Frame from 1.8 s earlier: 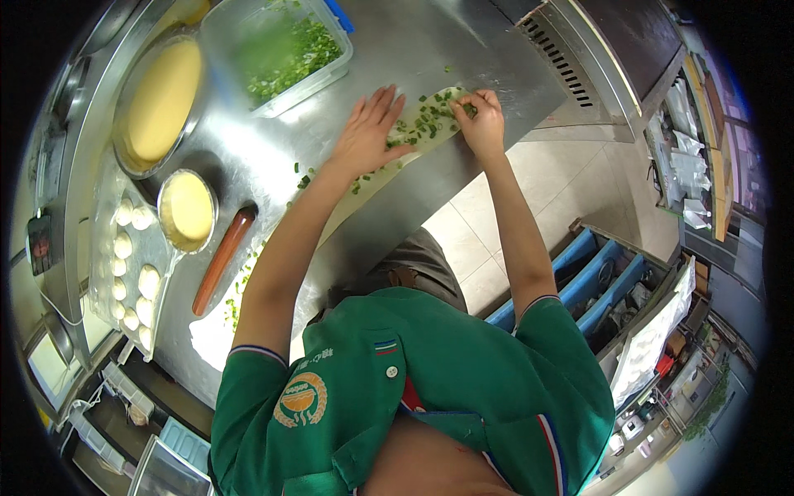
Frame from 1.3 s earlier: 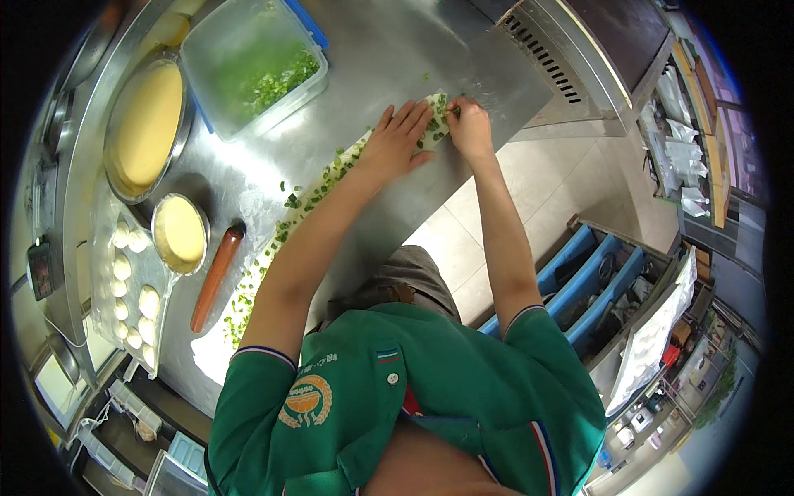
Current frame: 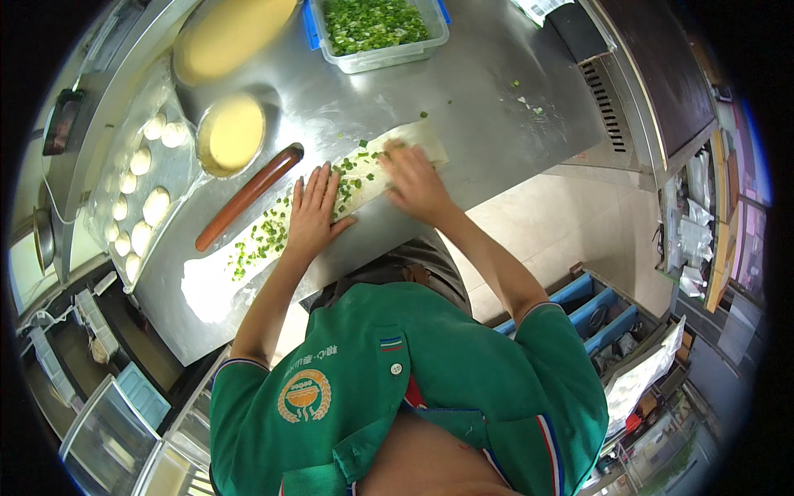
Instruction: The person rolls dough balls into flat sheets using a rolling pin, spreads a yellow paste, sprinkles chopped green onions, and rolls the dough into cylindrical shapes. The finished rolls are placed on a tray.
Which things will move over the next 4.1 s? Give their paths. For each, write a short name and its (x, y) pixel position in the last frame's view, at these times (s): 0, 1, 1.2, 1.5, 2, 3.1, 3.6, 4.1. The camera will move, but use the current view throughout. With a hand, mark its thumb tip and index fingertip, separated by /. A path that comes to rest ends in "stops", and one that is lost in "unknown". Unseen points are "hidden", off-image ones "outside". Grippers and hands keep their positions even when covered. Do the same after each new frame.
dough with green onion filling: (333, 192) (284, 229) (269, 239) (260, 248) (251, 255) (218, 281) (211, 289) (207, 289)
left hand: (353, 218)/(333, 172) (277, 266)/(260, 226) (281, 262)/(269, 221) (247, 285)/(231, 248) (247, 287)/(231, 254) (233, 311)/(206, 276) (228, 298)/(201, 267) (203, 302)/(191, 271)
right hand: (385, 193)/(379, 160) (359, 186)/(368, 151) (334, 213)/(331, 180) (316, 225)/(303, 200) (293, 245)/(281, 225) (226, 296)/(209, 270) (219, 299)/(198, 281) (220, 294)/(201, 274)

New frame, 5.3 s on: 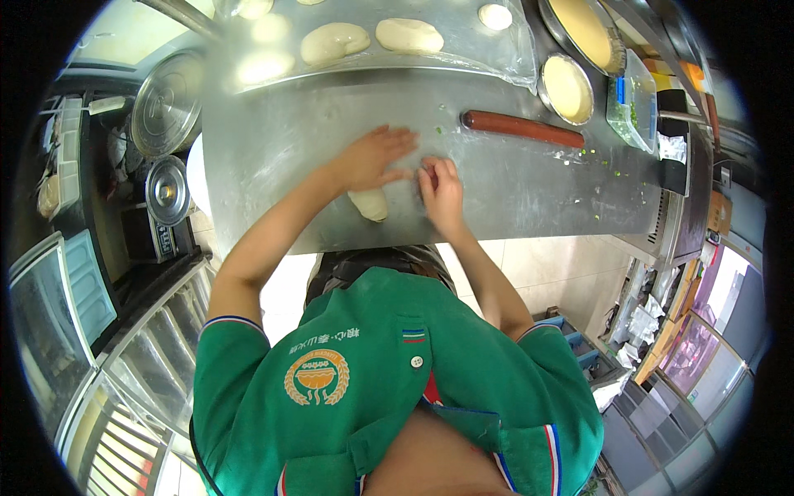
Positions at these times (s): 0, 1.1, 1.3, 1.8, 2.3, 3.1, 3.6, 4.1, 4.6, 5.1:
dough with green onion filling: (367, 200) (410, 150) (404, 147) (403, 167) (410, 168) (413, 173) (404, 171) (422, 178) (396, 175) (379, 174)
left hand: (400, 175)/(415, 146) (373, 148)/(376, 142) (365, 148)/(371, 149) (392, 182)/(402, 160) (409, 172)/(404, 157) (402, 170)/(411, 148) (395, 163)/(409, 140) (427, 202)/(430, 158) (382, 205)/(397, 178) (349, 172)/(352, 150)
right hand: (419, 172)/(425, 163) (445, 156)/(442, 152) (440, 152)/(436, 153) (429, 172)/(423, 167) (417, 175)/(420, 173) (451, 152)/(451, 147) (441, 171)/(442, 161) (458, 163)/(460, 148) (396, 189)/(404, 160) (377, 203)/(388, 181)

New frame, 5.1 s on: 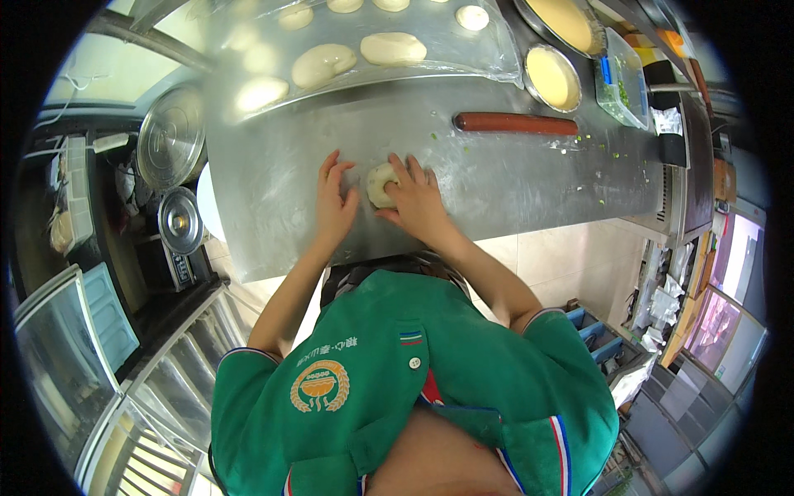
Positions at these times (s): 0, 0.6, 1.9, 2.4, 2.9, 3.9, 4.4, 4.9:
dough with green onion filling: (382, 186) (407, 178) (480, 48) stops
brown wooden rolling pin: (519, 123) (519, 123) (519, 123) (518, 123) (473, 89) (419, 104) stops
left hand: (352, 187)/(352, 166) (416, 173)/(407, 133) (441, 162)/(423, 112) (471, 131)/(477, 106) (418, 96)/(428, 66) (526, 149)/(534, 139) (548, 156)/(560, 145) (401, 45)/(384, 21)
right hand: (384, 214)/(392, 191) (401, 151)/(391, 157) (583, 174)/(615, 184) (619, 146)/(634, 139) (484, 169)/(488, 120) (569, 112)/(577, 107) (558, 129)/(561, 120) (550, 135)/(586, 129)

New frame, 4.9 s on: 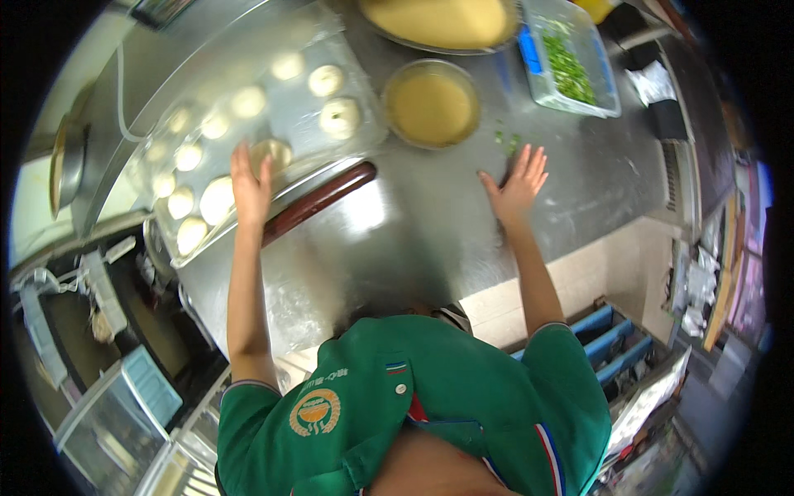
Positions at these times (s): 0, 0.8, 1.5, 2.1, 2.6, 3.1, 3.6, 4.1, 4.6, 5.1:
plain dough piece: (268, 159) (365, 252) (379, 258) (379, 260) (368, 244) (341, 259) (356, 250) (358, 250) (369, 246) (361, 250)
left hand: (267, 155)/(244, 137) (355, 261)/(325, 233) (376, 281)/(359, 250) (366, 289)/(358, 258) (320, 280)/(309, 265) (274, 295)/(255, 277) (331, 302)/(301, 269) (418, 281)/(403, 236) (469, 264)/(466, 219) (473, 221)/(458, 192)
right hand: (482, 168)/(528, 144) (499, 153)/(511, 129) (374, 275)/(365, 240) (385, 286)/(369, 260) (422, 235)/(426, 214) (385, 256)/(381, 244) (465, 222)/(461, 213) (472, 223)/(467, 215) (469, 219)/(467, 211) (555, 186)/(553, 182)

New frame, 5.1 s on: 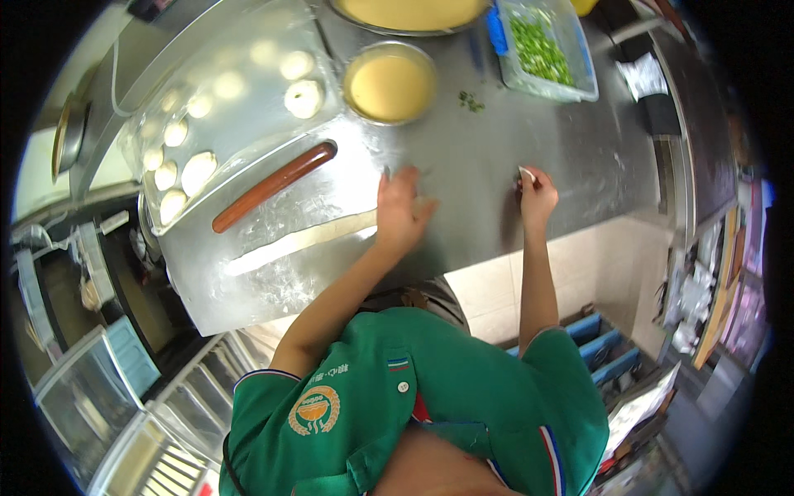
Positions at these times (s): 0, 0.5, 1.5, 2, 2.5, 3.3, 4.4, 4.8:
brown wooden rolling pin: (273, 184) (273, 184) (273, 184) (273, 184) (273, 185) (270, 260) (269, 232) (273, 270)
small metal bowl of yellow paste: (390, 83) (401, 112) (383, 73) stops
small dough scrap: (527, 175) (449, 65) (500, 151) (481, 49) (466, 52) stops
left hand: (432, 202)/(415, 171) (396, 142)/(400, 148) (369, 104)/(374, 106) (254, 268)/(241, 256) (268, 278)/(242, 253) (244, 276)/(232, 256) (252, 239)/(235, 210) (258, 274)/(235, 253)
right hand: (527, 171)/(525, 166) (445, 70)/(438, 58) (506, 132)/(493, 134) (486, 39)/(490, 34) (313, 175)/(298, 161) (314, 252)/(300, 233) (298, 235)/(289, 203) (299, 263)/(292, 222)

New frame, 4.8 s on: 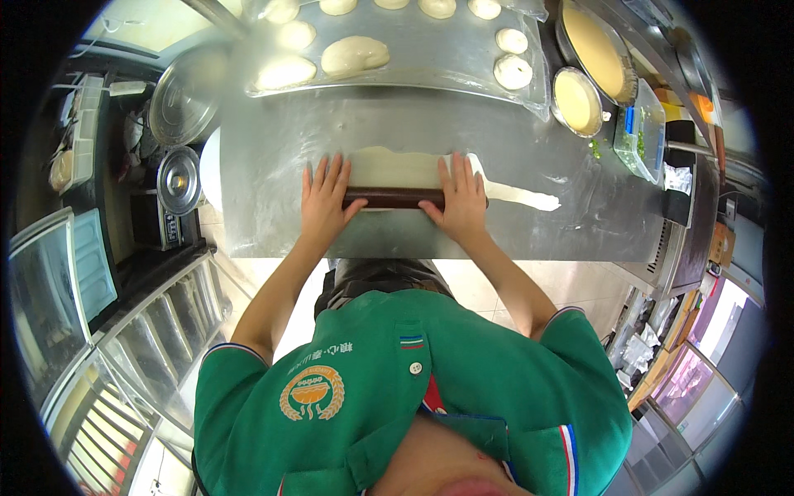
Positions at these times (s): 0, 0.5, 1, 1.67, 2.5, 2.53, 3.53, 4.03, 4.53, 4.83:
brown wooden rolling pin: (395, 198) (430, 208) (452, 183) (495, 139) (505, 184) (506, 180) (504, 193) (502, 226) (471, 228) (457, 222)
left hand: (361, 196)/(348, 161) (374, 213)/(393, 192) (386, 215)/(383, 185) (356, 270)/(350, 268) (478, 170)/(482, 138) (477, 172)/(481, 139) (479, 180)/(476, 141) (458, 229)/(477, 199) (433, 233)/(438, 201) (420, 227)/(428, 198)
right hand: (420, 203)/(442, 160) (471, 217)/(465, 195) (489, 199)/(489, 177) (523, 166)/(528, 143) (523, 188)/(541, 162) (523, 191)/(540, 165) (521, 192)/(543, 163) (528, 234)/(530, 212) (484, 232)/(483, 211) (464, 235)/(465, 209)

